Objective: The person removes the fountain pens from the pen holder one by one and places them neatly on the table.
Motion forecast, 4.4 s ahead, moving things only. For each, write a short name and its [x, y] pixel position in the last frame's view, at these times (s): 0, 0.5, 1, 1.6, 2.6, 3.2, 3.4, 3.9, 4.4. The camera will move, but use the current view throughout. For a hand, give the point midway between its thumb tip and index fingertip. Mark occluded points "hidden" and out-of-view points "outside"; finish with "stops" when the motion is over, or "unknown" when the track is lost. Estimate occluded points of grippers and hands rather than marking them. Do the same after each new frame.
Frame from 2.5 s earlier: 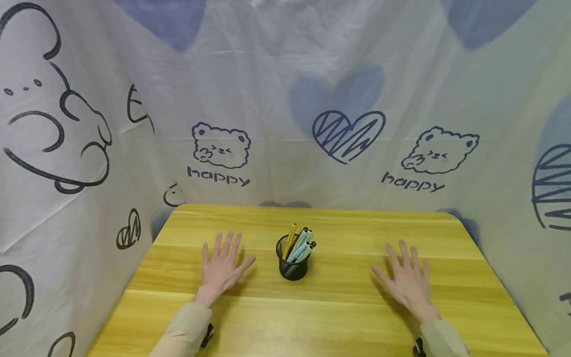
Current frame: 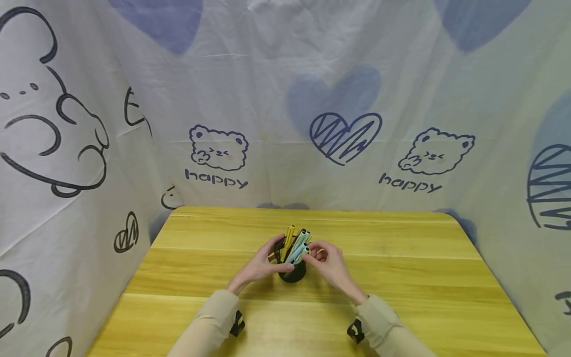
light green fountain pen: [302, 256] [302, 256] [305, 256] [312, 254] [334, 265] [335, 274] [334, 277] [331, 279] [330, 280]
right hand: [302, 250] [302, 248] [308, 246] [322, 242] [339, 239] [330, 255] [328, 259] [324, 263] [322, 264]

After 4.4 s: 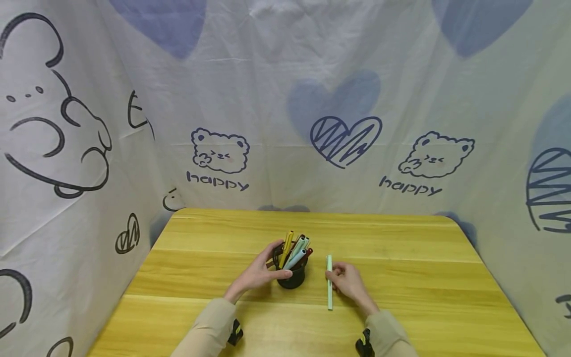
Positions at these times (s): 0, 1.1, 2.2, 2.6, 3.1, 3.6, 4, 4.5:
light green fountain pen: [330, 283] [328, 285] [328, 283] [329, 282] [329, 283] [330, 283] [331, 297] [331, 297]
right hand: [322, 267] [323, 268] [323, 266] [323, 267] [323, 266] [323, 267] [322, 266] [314, 255]

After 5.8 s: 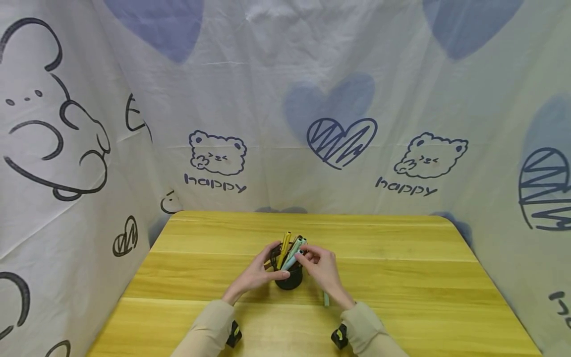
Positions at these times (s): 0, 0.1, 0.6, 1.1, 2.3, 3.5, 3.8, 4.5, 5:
light blue fountain pen: [293, 261] [292, 261] [293, 262] [295, 261] [315, 255] [338, 269] [340, 277] [342, 285] [341, 285]
right hand: [293, 249] [292, 249] [291, 252] [296, 250] [329, 244] [345, 249] [338, 256] [334, 265] [332, 268]

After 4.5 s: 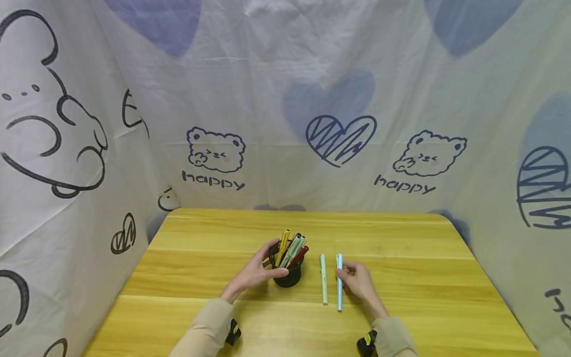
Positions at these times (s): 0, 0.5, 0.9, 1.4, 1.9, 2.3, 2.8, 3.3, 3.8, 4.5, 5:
right hand: [333, 263] [330, 266] [331, 264] [331, 262] [330, 262] [329, 260] [316, 253] [304, 249] [301, 250] [300, 249] [305, 244]

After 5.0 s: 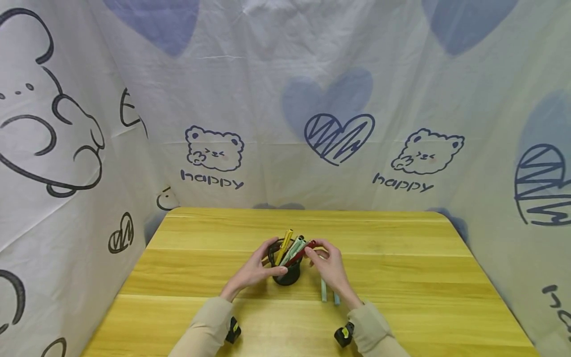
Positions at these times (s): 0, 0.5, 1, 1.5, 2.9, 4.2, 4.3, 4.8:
dark red fountain pen: [302, 254] [308, 251] [321, 248] [332, 255] [349, 273] [347, 278] stops
right hand: [304, 243] [314, 238] [331, 235] [339, 235] [345, 252] [341, 260] stops

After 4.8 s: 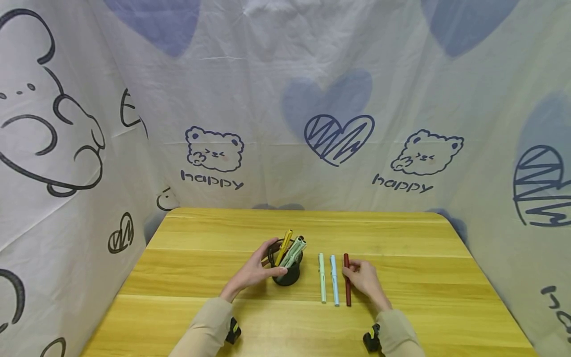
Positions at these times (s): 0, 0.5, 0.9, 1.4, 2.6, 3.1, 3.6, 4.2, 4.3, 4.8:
light green fountain pen: [294, 255] [294, 255] [294, 255] [294, 255] [294, 255] [294, 255] [293, 255] [296, 254] [297, 254] [305, 252]
right hand: [340, 262] [340, 262] [340, 262] [340, 262] [327, 250] [299, 245] [297, 245] [298, 243] [300, 243] [310, 242]

